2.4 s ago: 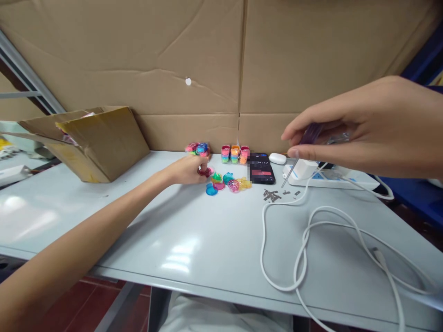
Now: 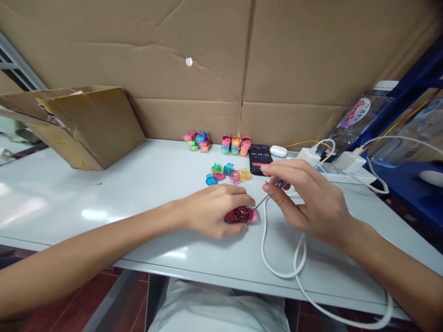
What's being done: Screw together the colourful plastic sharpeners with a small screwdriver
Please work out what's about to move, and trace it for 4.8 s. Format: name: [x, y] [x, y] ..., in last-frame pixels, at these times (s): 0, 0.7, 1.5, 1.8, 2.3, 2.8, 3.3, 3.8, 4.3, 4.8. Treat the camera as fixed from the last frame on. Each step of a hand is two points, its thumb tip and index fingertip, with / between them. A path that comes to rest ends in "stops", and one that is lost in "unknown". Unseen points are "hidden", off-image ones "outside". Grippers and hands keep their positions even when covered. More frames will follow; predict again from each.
purple-handled screwdriver: [274, 187] [265, 195] [271, 186] [272, 185] [284, 181] [283, 192] [287, 186] [281, 188] [270, 184] [254, 186]
red and pink sharpener body: [242, 217] [241, 216] [239, 215] [239, 214] [237, 213] [237, 213] [237, 213] [242, 223] [244, 226] [245, 226]
translucent pink sharpener lid: [242, 213] [241, 213] [239, 211] [239, 210] [237, 197] [217, 164] [218, 176] stops
left hand: [243, 227]/[251, 213] [243, 225]/[247, 218] [239, 221]/[245, 215] [238, 218]/[244, 214] [241, 204]/[250, 198] [221, 171]/[223, 160] [223, 176]/[230, 172] [243, 230]/[255, 223] [255, 216]/[254, 218] [252, 220]/[254, 223]
right hand: [269, 187]/[262, 175] [257, 202]/[255, 178] [260, 199]/[264, 165] [260, 198]/[266, 169] [266, 195]/[278, 162] [270, 197]/[258, 175] [266, 194]/[267, 159] [257, 201]/[271, 170] [255, 200]/[264, 163] [256, 198]/[259, 165]

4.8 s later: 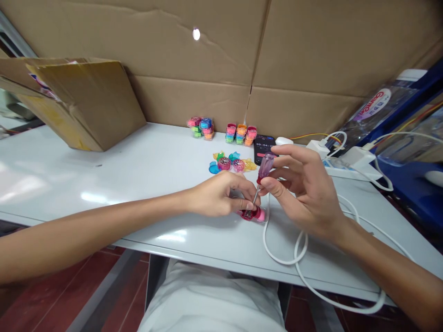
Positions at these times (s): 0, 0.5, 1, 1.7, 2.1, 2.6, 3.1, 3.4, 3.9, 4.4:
purple-handled screwdriver: [263, 173] [265, 174] [267, 175] [266, 176] [266, 177] [269, 176] [267, 179] [267, 179] [275, 182] [271, 175]
left hand: [256, 208]/[258, 211] [254, 209]/[257, 213] [254, 208]/[256, 213] [254, 209]/[257, 214] [254, 231]/[254, 218] [252, 228]/[255, 217] stops
right hand: [263, 186]/[271, 151] [264, 190]/[271, 154] [264, 191]/[272, 155] [264, 192]/[271, 156] [263, 192]/[271, 157] [265, 191]/[272, 163] [269, 191]/[264, 159] [266, 192]/[259, 169] [265, 189]/[261, 164] [270, 185]/[263, 157]

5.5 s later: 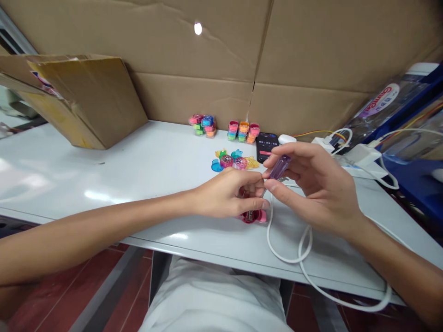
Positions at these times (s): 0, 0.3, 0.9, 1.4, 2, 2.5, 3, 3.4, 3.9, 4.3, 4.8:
purple-handled screwdriver: [276, 172] [276, 173] [248, 180] [243, 161] [237, 161] [236, 165] [275, 171] [316, 148] [341, 128] [338, 129] [316, 136]
red and pink sharpener body: [251, 216] [251, 216] [251, 216] [251, 216] [251, 216] [251, 216] [251, 216] [252, 212] [285, 179] [286, 156] [217, 126]
left hand: [274, 207]/[261, 204] [266, 205]/[265, 206] [267, 206]/[260, 206] [267, 189]/[255, 189] [266, 183]/[254, 182] [263, 181]/[253, 182] [268, 193]/[255, 198] [251, 228]/[251, 207] [286, 172]/[273, 180] [288, 147]/[269, 160] [216, 138]/[213, 136]
right hand: [269, 188]/[273, 154] [269, 189]/[275, 155] [267, 193]/[271, 155] [264, 195]/[255, 166] [265, 194]/[250, 180] [282, 176]/[273, 174] [264, 190]/[257, 171] [311, 147]/[297, 155] [333, 121]/[326, 137] [327, 125]/[321, 139] [307, 141]/[298, 149]

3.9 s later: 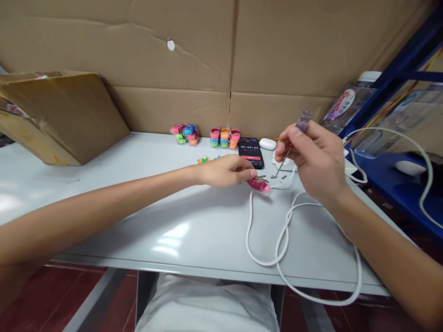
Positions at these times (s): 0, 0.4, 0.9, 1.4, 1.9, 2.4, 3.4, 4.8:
purple-handled screwdriver: [296, 135] [293, 136] [278, 142] [265, 156] [257, 160] [256, 169] [255, 184] [247, 188]
red and pink sharpener body: [258, 184] [255, 162] [193, 137] [189, 150] [202, 141] stops
blue sharpener body: [189, 131] [189, 131] [189, 131] [189, 131] [189, 131] [189, 131] [190, 128] [226, 203]
translucent blue sharpener lid: [190, 127] [190, 127] [190, 127] [190, 127] [190, 127] [190, 127] [191, 125] [231, 188]
left hand: [261, 177]/[251, 185] [259, 153]/[245, 167] [194, 148]/[192, 146] [198, 155]/[191, 155] [199, 148]/[201, 150] [202, 146]/[204, 143] [188, 132]/[189, 129] [224, 212]/[220, 203]
right hand: [289, 129]/[286, 143] [283, 132]/[282, 145] [270, 147]/[265, 155] [256, 161]/[256, 169] [251, 165]/[256, 175] [247, 173]/[252, 181] [242, 188]/[248, 193] [231, 202]/[230, 186]

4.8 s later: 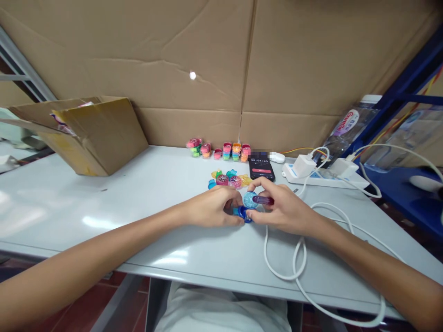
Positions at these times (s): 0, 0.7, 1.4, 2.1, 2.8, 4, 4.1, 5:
purple-handled screwdriver: [264, 200] [259, 197] [273, 181] [265, 179] [263, 180] [261, 182] stops
translucent blue sharpener lid: [250, 199] [229, 173] [225, 176] stops
left hand: [242, 223]/[237, 214] [226, 172]/[221, 182] [225, 173]/[215, 184] [258, 203]/[259, 207] [257, 205]/[258, 209] [254, 223]/[261, 215] [258, 215]/[262, 211] [257, 210]/[256, 212]
right hand: [248, 213]/[247, 197] [249, 203]/[244, 193] [266, 189]/[265, 170] [261, 184]/[261, 167] [262, 183]/[258, 166] [265, 185]/[253, 168] [266, 186]/[251, 169] [257, 195]/[250, 170]

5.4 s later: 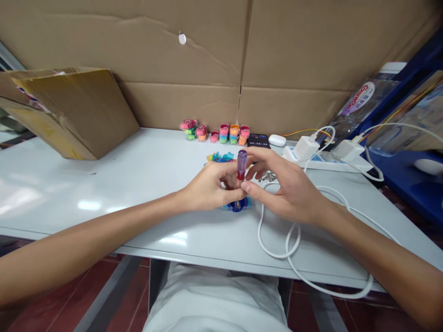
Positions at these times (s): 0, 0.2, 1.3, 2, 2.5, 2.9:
purple-handled screwdriver: [242, 171] [239, 167] [239, 166] [238, 148] [246, 155] [254, 164]
blue sharpener body: [237, 204] [237, 204] [237, 204] [251, 191] [250, 195] [250, 197]
left hand: [247, 191]/[239, 190] [248, 190]/[238, 190] [254, 196]/[239, 191] [250, 174]/[231, 176] [250, 177]/[237, 182] [248, 181]/[235, 187]
right hand: [247, 185]/[240, 157] [252, 187]/[238, 162] [247, 208]/[247, 205] [251, 172]/[244, 176] [251, 170]/[255, 179] [253, 170]/[258, 177]

